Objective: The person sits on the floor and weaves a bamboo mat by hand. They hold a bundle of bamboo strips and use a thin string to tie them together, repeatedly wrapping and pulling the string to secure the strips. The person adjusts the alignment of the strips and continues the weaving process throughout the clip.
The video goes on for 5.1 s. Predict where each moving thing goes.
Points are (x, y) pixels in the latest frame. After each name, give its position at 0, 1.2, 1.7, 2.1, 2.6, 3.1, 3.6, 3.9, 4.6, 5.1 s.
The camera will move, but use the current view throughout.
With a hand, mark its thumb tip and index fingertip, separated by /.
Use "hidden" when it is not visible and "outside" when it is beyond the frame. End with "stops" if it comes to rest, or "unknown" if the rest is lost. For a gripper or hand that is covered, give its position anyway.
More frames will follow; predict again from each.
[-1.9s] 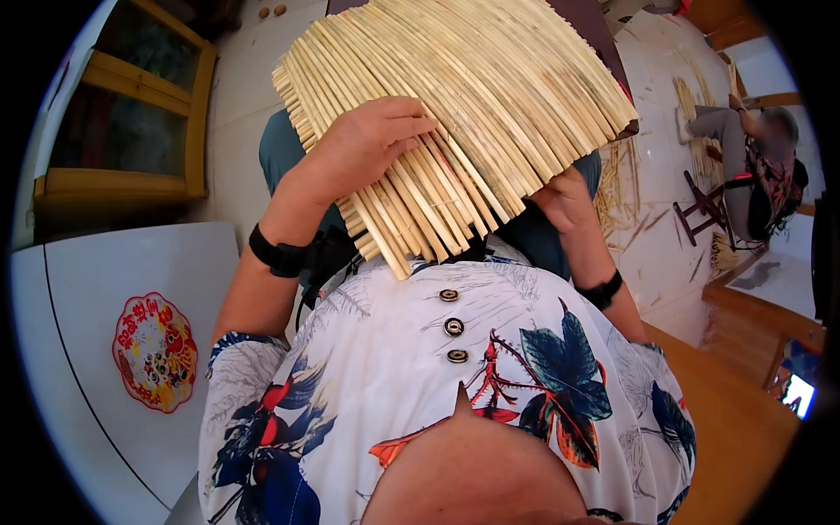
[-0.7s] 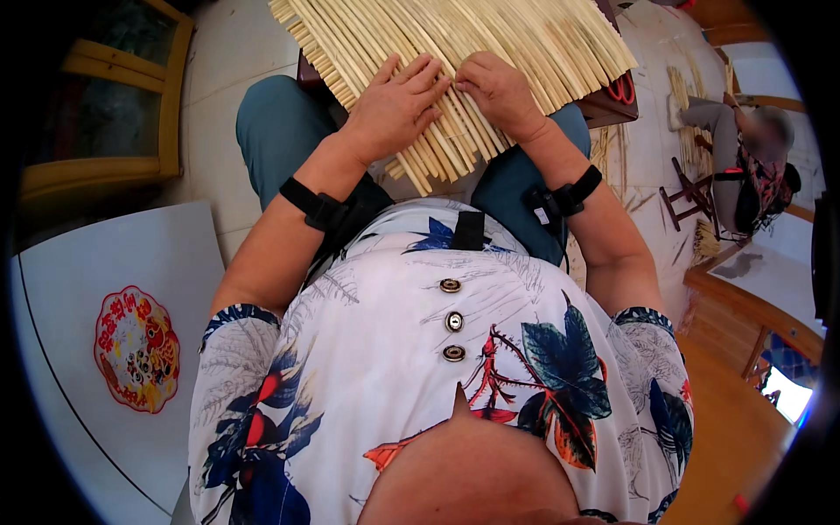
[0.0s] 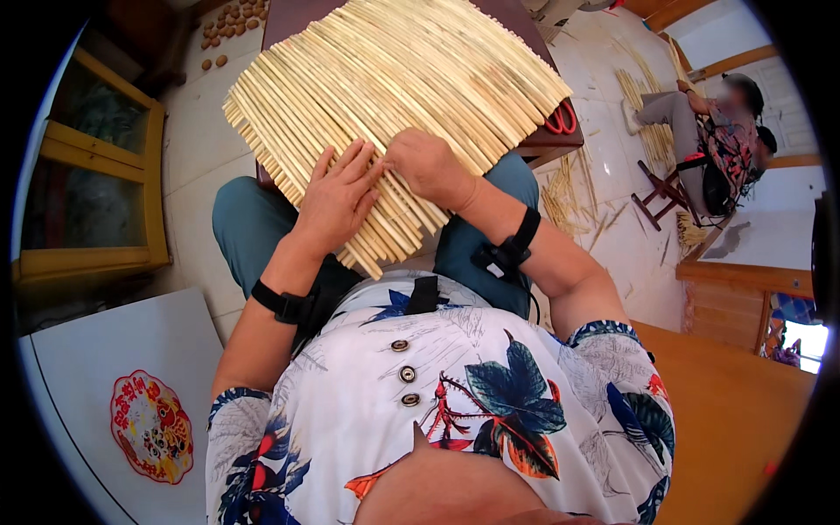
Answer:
woven bamboo strip mat: (394, 108) (389, 130) (391, 114) (399, 110) (404, 113) (396, 130) (413, 106) (415, 96) (401, 104) (395, 129)
thin white string: (382, 157) hidden (600, 121) (464, 174) (494, 176) (493, 176) (499, 182) (500, 185) (492, 184) (484, 178)
left hand: (373, 190)/(381, 161) (387, 200)/(393, 163) (396, 200)/(399, 164) (380, 205)/(385, 168) (376, 213)/(385, 175) (457, 90)/(477, 68) (498, 86)/(507, 70) (502, 86)/(510, 74) (489, 109)/(500, 85) (474, 143)/(490, 111)

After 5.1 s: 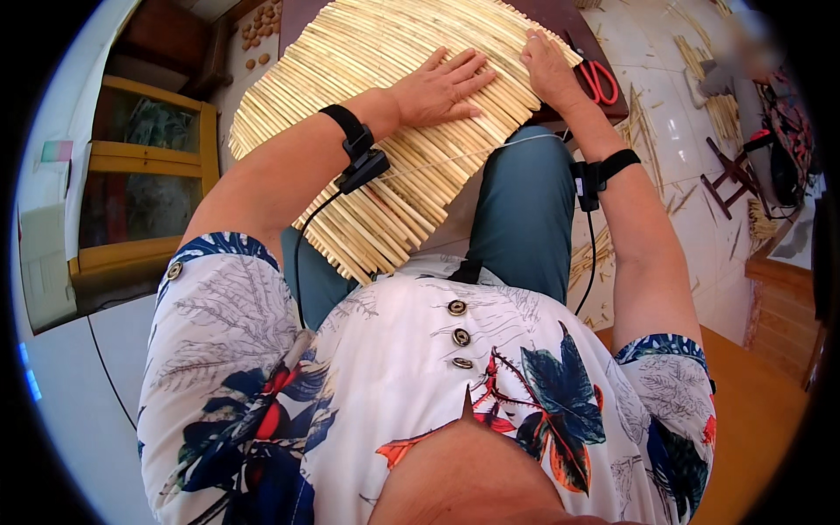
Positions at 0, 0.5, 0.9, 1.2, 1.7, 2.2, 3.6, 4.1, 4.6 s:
woven bamboo strip mat: (394, 105) (394, 128) (393, 129) (396, 128) (391, 123) (396, 137) (377, 123) stops
thin white string: (505, 144) (491, 143) (491, 142) (490, 142) (494, 144) (452, 154) (397, 172) (394, 178) (394, 184)
left hand: (478, 109)/(495, 70) (460, 128)/(480, 84) (450, 146)/(471, 87) (441, 155)/(463, 95) (445, 153)/(464, 93) (447, 145)/(443, 76) (396, 109)/(411, 76) (364, 174)/(377, 132) (371, 164)/(382, 125)
right hand: (522, 54)/(525, 48) (528, 53)/(532, 29) (532, 51)/(535, 28) (531, 50)/(533, 28) (536, 48)/(538, 45) (485, 88)/(486, 87) (424, 185)/(426, 179) stops

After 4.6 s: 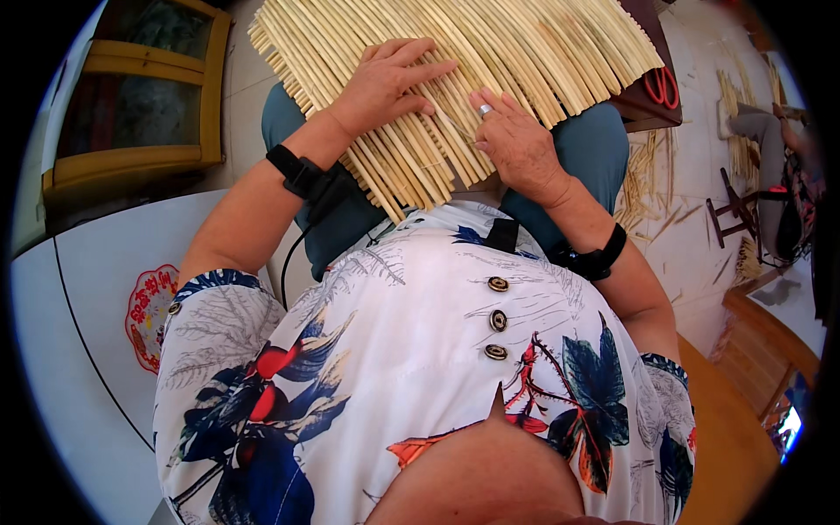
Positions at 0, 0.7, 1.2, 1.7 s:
thin white string: (454, 131) (445, 121) (437, 119) (438, 115)
right hand: (482, 139)/(485, 134) (472, 166)/(467, 157) (464, 168)/(459, 161) (463, 163)/(463, 160)

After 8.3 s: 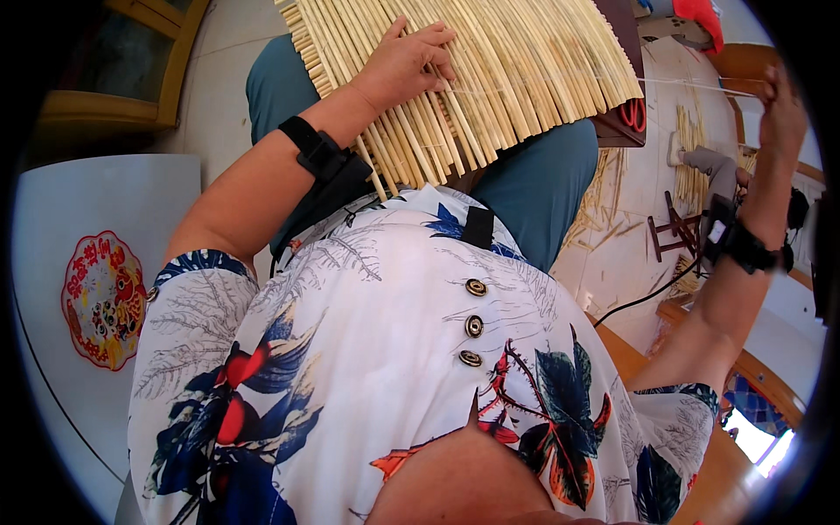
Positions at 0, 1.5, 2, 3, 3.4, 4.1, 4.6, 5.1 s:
thin white string: (610, 80) (511, 92) (511, 92) (458, 98) (457, 99) (450, 96) (445, 91) (446, 74)
left hand: (434, 81)/(440, 76) (418, 88)/(447, 73) (426, 84)/(435, 74) (429, 84)/(433, 78) (430, 83)/(434, 78) (431, 81)/(433, 77) (431, 80)/(436, 75) (315, 72)/(289, 36)
right hand: (754, 49)/(747, 41) (466, 147)/(466, 143) (472, 150)/(472, 146) (473, 102)/(476, 98) (474, 101)/(478, 99) (470, 104)/(470, 106) (469, 101)/(467, 102) (465, 87)/(469, 91)

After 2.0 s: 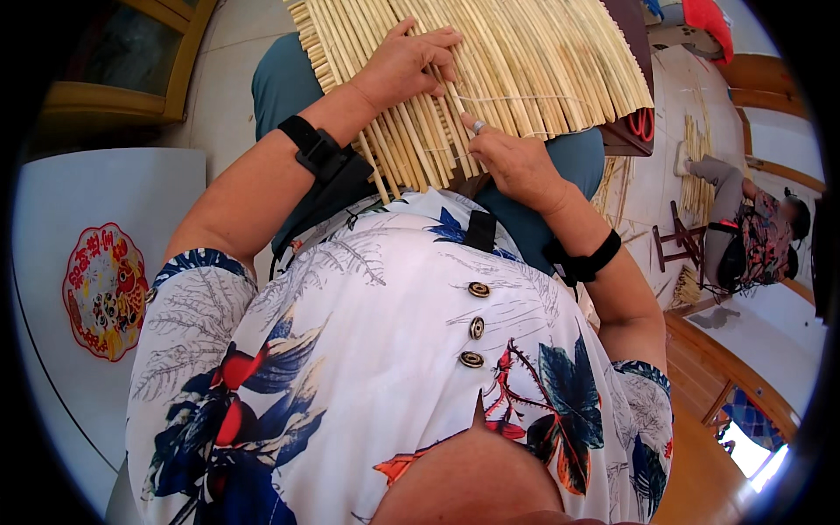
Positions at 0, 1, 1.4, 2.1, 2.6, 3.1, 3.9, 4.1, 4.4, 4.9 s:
woven bamboo strip mat: (470, 68) (472, 67) (471, 67) (473, 69) (476, 61) (460, 56) (455, 17) outside outside (607, 3)
thin white string: (518, 97) (466, 101) (465, 101) (459, 98) (454, 93) (454, 76) (454, 41) (454, 31) hidden hidden
left hand: (434, 86)/(444, 76) (438, 86)/(442, 80) (439, 84)/(443, 80) (439, 82)/(442, 78) (440, 82)/(445, 77) (323, 69)/(298, 33) (375, 60)/(378, 46) (344, 5)/outside unknown
right hand: (478, 154)/(478, 150) (481, 106)/(485, 102) (482, 105)/(486, 103) (478, 107)/(478, 110) (477, 105)/(475, 105) (474, 90)/(477, 94) (483, 69)/(483, 71) (480, 33)/(481, 35) outside (480, 6)/outside

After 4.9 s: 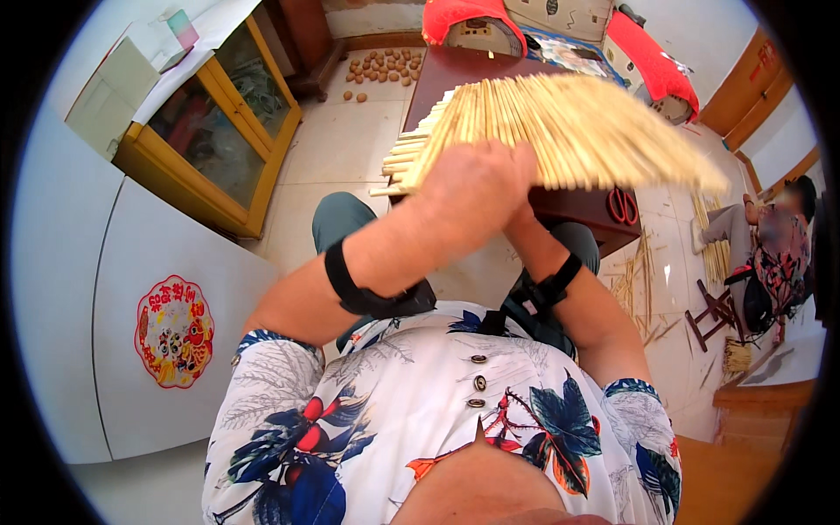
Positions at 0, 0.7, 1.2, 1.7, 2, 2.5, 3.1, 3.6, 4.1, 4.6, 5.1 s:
woven bamboo strip mat: (545, 131) (544, 219) (552, 244) (527, 237) (530, 225) (524, 239) (527, 242) (525, 243) (527, 240) stops
left hand: (503, 177)/(509, 168) (444, 272)/(489, 202) (415, 294)/(499, 218) (422, 269)/(484, 228) (450, 242)/(514, 221) (445, 259)/(511, 229) (452, 264)/(511, 230) unknown
right hand: (476, 160)/(471, 153) (506, 251)/(499, 243) (522, 266)/(516, 257) (524, 273)/(517, 263) (533, 275)/(525, 265) (545, 289)/(537, 279) stops

